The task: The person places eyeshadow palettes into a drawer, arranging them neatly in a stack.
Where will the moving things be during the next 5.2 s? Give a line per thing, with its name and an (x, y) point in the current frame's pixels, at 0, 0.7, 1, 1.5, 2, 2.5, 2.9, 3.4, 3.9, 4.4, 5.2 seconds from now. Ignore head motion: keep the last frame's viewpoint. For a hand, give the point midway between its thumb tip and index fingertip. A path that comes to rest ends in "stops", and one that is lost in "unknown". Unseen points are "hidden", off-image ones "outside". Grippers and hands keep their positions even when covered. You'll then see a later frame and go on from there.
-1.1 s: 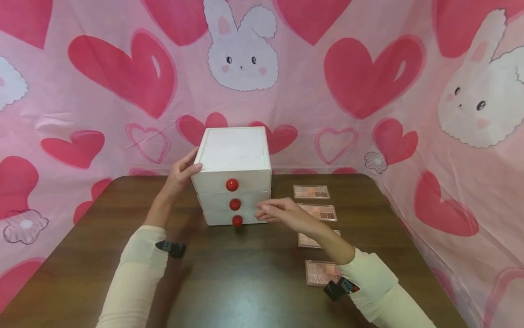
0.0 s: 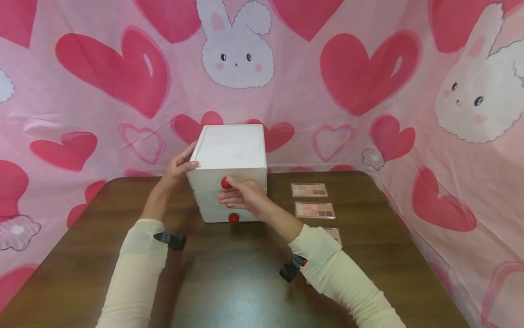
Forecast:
white drawer with red knob: (227, 179) (227, 180) (227, 181) (226, 187) (226, 192) (225, 200) (225, 204) (224, 210) stops
right hand: (221, 185) (222, 186) (222, 187) (221, 197) (220, 210) (218, 225) (217, 236) (215, 249) (220, 252) (261, 250) (311, 179)

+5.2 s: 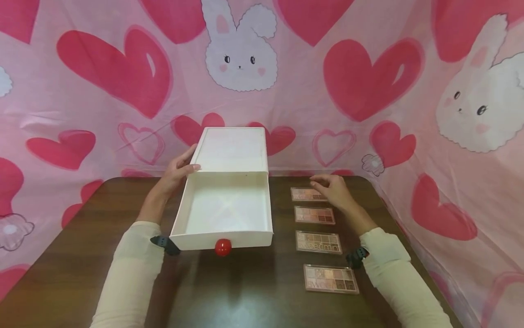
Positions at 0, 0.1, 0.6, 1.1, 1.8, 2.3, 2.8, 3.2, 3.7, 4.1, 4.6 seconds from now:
peach-toned eyeshadow palette: (309, 195) (309, 195) (308, 194) (309, 194) (309, 194) (308, 193) (308, 191) (306, 190) (305, 190) (304, 190) (282, 198)
right hand: (311, 183) (313, 182) (319, 194) (319, 195) (319, 196) (318, 195) (319, 193) (319, 194) (317, 195) (317, 194) (296, 201)

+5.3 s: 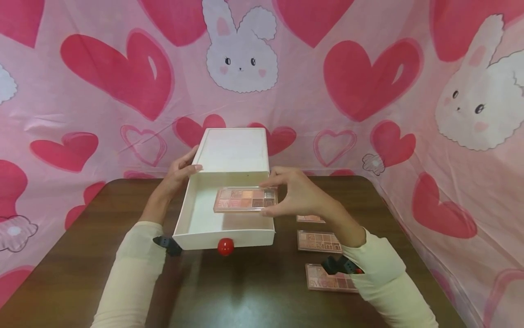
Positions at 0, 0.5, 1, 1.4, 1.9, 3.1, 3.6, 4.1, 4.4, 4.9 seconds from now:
peach-toned eyeshadow palette: (246, 200) (228, 200) (221, 208) (217, 210) stops
right hand: (259, 202) (239, 203) (228, 210) (225, 211) (226, 210) (269, 198) (312, 189) (324, 205) (322, 213) (322, 219)

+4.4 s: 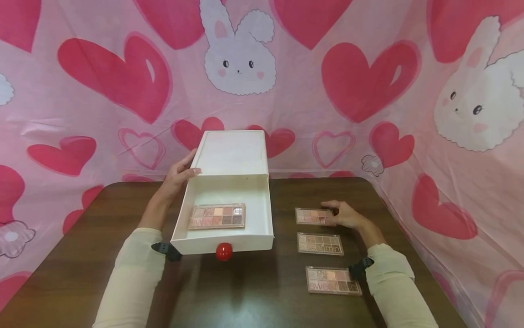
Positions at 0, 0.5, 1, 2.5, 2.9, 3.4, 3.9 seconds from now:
pink-toned eyeshadow palette: (315, 217) (317, 217) (316, 218) (304, 201) (299, 196) (296, 194) (275, 194)
right hand: (322, 215) (321, 220) (322, 221) (315, 204) (313, 200) (309, 197) (287, 197)

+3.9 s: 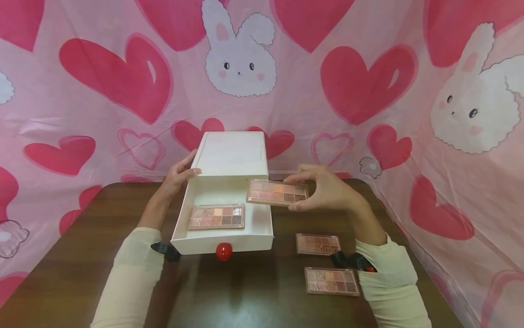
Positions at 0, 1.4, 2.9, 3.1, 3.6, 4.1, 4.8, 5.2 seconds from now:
pink-toned eyeshadow palette: (278, 193) (220, 204) (216, 213) stops
right hand: (287, 198) (229, 209) (226, 211) (233, 202) (278, 202) (322, 220) (328, 248) (329, 249)

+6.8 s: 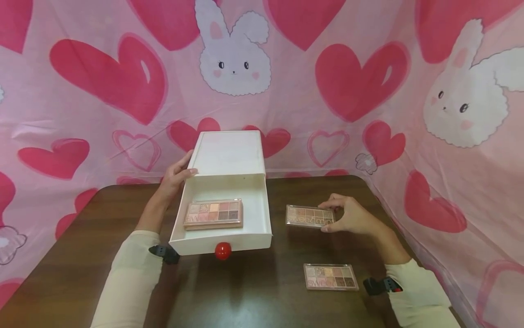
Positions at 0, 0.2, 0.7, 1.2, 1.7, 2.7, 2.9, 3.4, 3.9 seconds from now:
beige-toned eyeshadow palette: (310, 217) (306, 215) (303, 209) (296, 199) (280, 193) (230, 202) (220, 203) (211, 210) (213, 209)
right hand: (321, 221) (318, 218) (315, 210) (310, 198) (297, 194) (242, 203) (232, 205) (224, 210) (224, 212)

